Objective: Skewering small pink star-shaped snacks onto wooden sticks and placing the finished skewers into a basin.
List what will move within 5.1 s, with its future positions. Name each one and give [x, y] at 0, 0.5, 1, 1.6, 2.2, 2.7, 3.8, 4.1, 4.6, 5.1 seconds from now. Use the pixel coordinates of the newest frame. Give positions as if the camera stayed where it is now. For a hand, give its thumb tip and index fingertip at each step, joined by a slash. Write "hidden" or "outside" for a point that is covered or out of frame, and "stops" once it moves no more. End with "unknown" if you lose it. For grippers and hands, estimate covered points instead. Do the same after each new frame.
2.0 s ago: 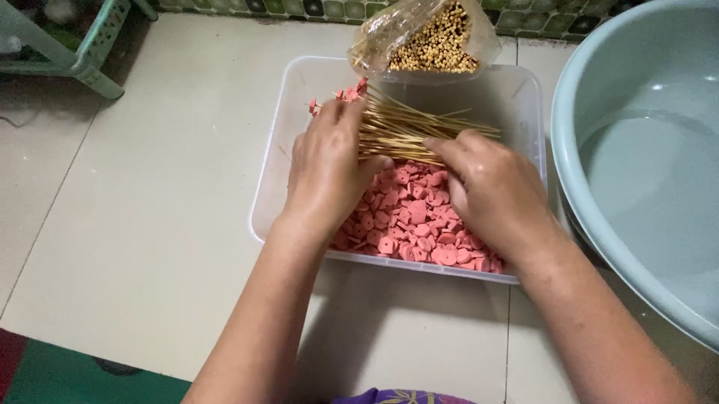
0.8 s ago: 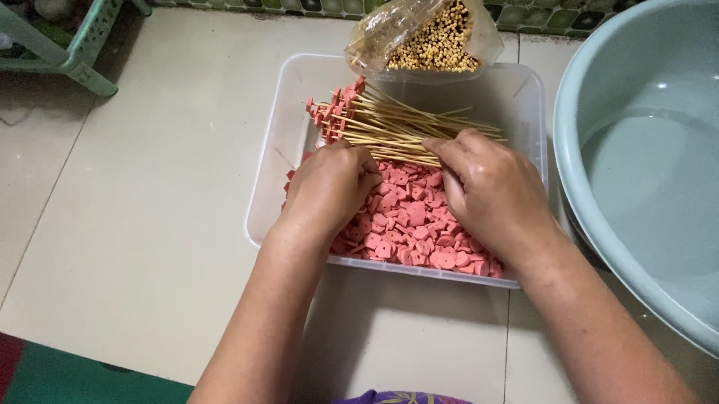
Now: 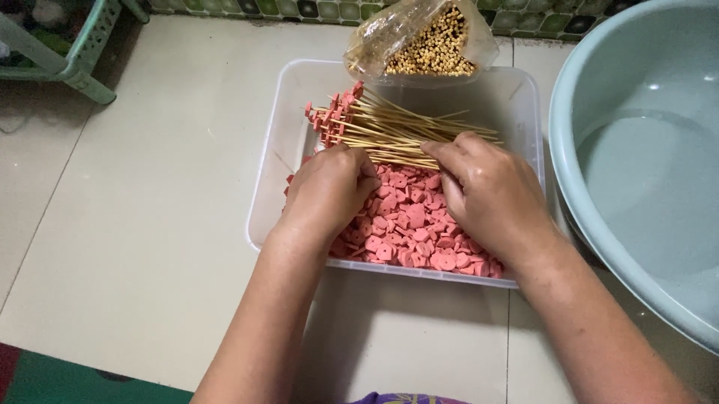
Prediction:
pink star-shaped snack: hidden hidden hidden hidden [402, 201] [354, 142] [327, 124] [330, 124] [330, 118] [335, 118]
left hand: [364, 187]/[361, 185] [366, 180]/[365, 175] [353, 162]/[363, 151] [390, 219]/[387, 210] [400, 208]/[398, 202] [350, 153]/[351, 136] [322, 134]/[323, 122] [324, 135]/[327, 122] [323, 129]/[323, 118] [328, 130]/[326, 114]

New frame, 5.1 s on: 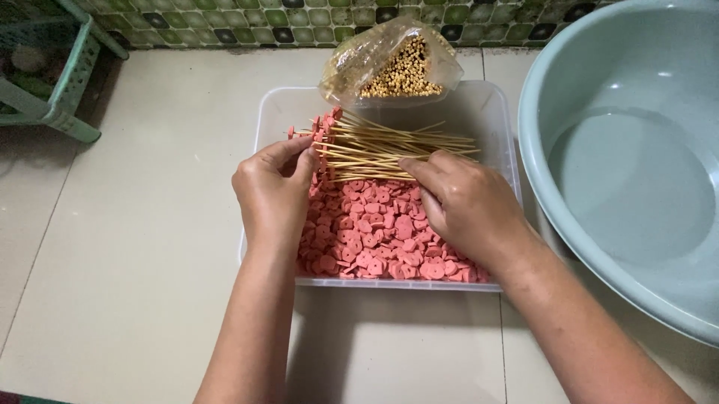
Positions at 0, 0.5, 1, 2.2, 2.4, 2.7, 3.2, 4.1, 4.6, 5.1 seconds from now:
left hand: [307, 157]/[305, 142] [302, 153]/[304, 141] [311, 166]/[317, 152] [304, 160]/[309, 150] [304, 163]/[309, 152] [304, 161]/[308, 148] [303, 160]/[307, 148] [300, 158]/[305, 145] [310, 161]/[313, 147] [321, 155]/[303, 138]
right hand: [431, 179]/[406, 160] [424, 188]/[409, 167] [431, 182]/[415, 163] [422, 188]/[410, 169] [423, 185]/[409, 165] [424, 185]/[411, 166] [426, 182]/[412, 163] [424, 190]/[411, 174] stops

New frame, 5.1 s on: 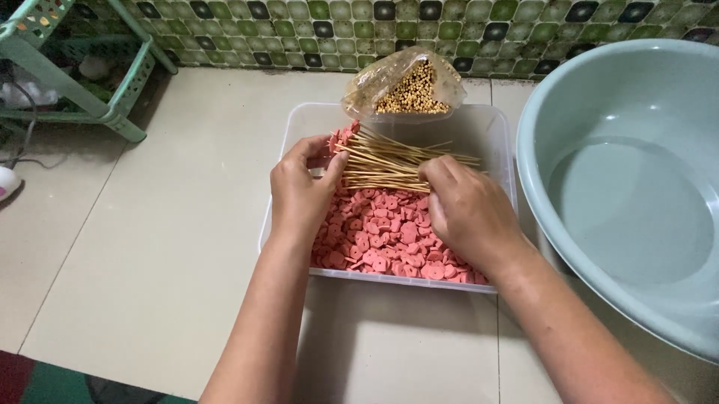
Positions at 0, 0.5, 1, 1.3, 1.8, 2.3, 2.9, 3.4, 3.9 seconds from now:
left hand: [343, 158]/[329, 143] [323, 163]/[329, 137] [380, 124]/[371, 98] [363, 114]/[363, 114] [369, 112]/[368, 111] [431, 171]/[453, 165] [435, 241]/[436, 228] [429, 254]/[434, 245] [436, 256]/[432, 244]
right hand: [438, 189]/[425, 180] [455, 205]/[427, 180] [442, 197]/[425, 176] [440, 196]/[422, 179] [436, 196]/[420, 179] [460, 137]/[427, 140] [438, 186]/[421, 176] [435, 177]/[425, 171] [432, 180]/[423, 173]

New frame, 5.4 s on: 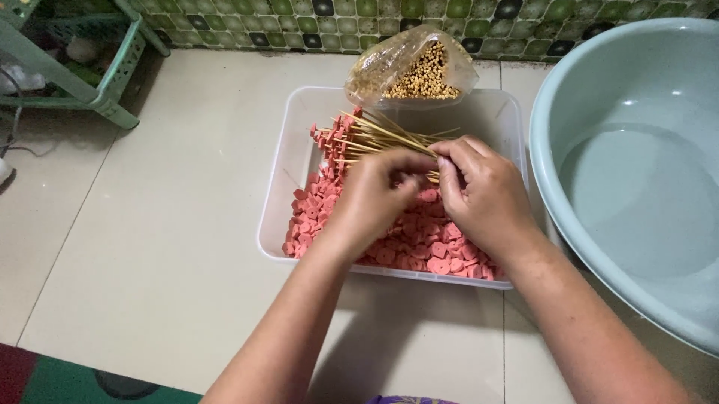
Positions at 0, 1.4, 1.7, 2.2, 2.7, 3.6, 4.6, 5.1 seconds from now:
left hand: [419, 185]/[436, 175] [345, 126]/[347, 106] [341, 119]/[343, 123] [349, 133]/[351, 123] [347, 133]/[348, 121] [379, 120]/[374, 88] [377, 86]/[365, 94] [447, 183]/[456, 174]
right hand: [445, 161]/[433, 155] [439, 182]/[413, 161] [439, 181]/[416, 162] [438, 182]/[417, 163] [439, 172]/[431, 162] [439, 178]/[432, 155] [444, 173]/[430, 148] [475, 144]/[458, 122]

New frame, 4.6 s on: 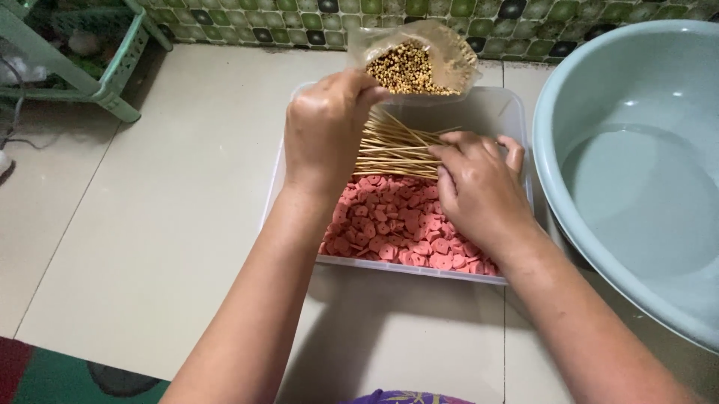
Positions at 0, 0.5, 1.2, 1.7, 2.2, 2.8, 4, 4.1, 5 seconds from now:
wooden skewer: hidden [421, 138] [415, 141] [412, 154] [413, 154] [412, 156] [405, 154] stops
left hand: [381, 83]/[370, 91] [452, 183]/[461, 174] [454, 239]/[439, 238] [419, 253]/[428, 238] [426, 242]/[436, 231] [429, 245]/[434, 235] [345, 139]/[349, 136] [338, 138]/[340, 133] [340, 141]/[342, 136]
right hand: [448, 172]/[434, 146] [481, 143]/[463, 121] [441, 168]/[430, 162] [439, 172]/[434, 168] [438, 170]/[434, 165] [439, 169]/[433, 166] [440, 180]/[421, 166] [441, 181]/[422, 168] [442, 189]/[419, 172]

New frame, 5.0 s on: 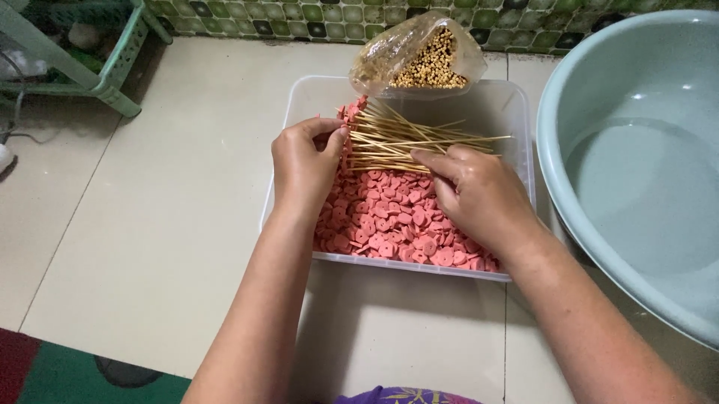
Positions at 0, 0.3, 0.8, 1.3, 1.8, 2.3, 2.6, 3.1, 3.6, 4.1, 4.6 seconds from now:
wooden skewer: hidden hidden hidden hidden hidden hidden hidden hidden hidden [431, 143] [415, 138]
left hand: [339, 134]/[340, 129] [349, 137]/[349, 128] [351, 141]/[354, 127] [335, 127]/[334, 115] [372, 128]/[372, 110] [376, 104]/[378, 84] [380, 97]/[385, 89] [378, 85]/[381, 88] [400, 95]/[409, 69] [462, 215]/[474, 195] [464, 253]/[455, 231]
right hand: [441, 182]/[418, 165] [440, 180]/[415, 163] [440, 179]/[416, 161] [445, 166]/[429, 159] [441, 171]/[430, 155] [447, 173]/[432, 153] [445, 173]/[430, 152] [445, 172]/[430, 151] [462, 147]/[447, 123] [473, 123]/[450, 118] [443, 165]/[431, 152]

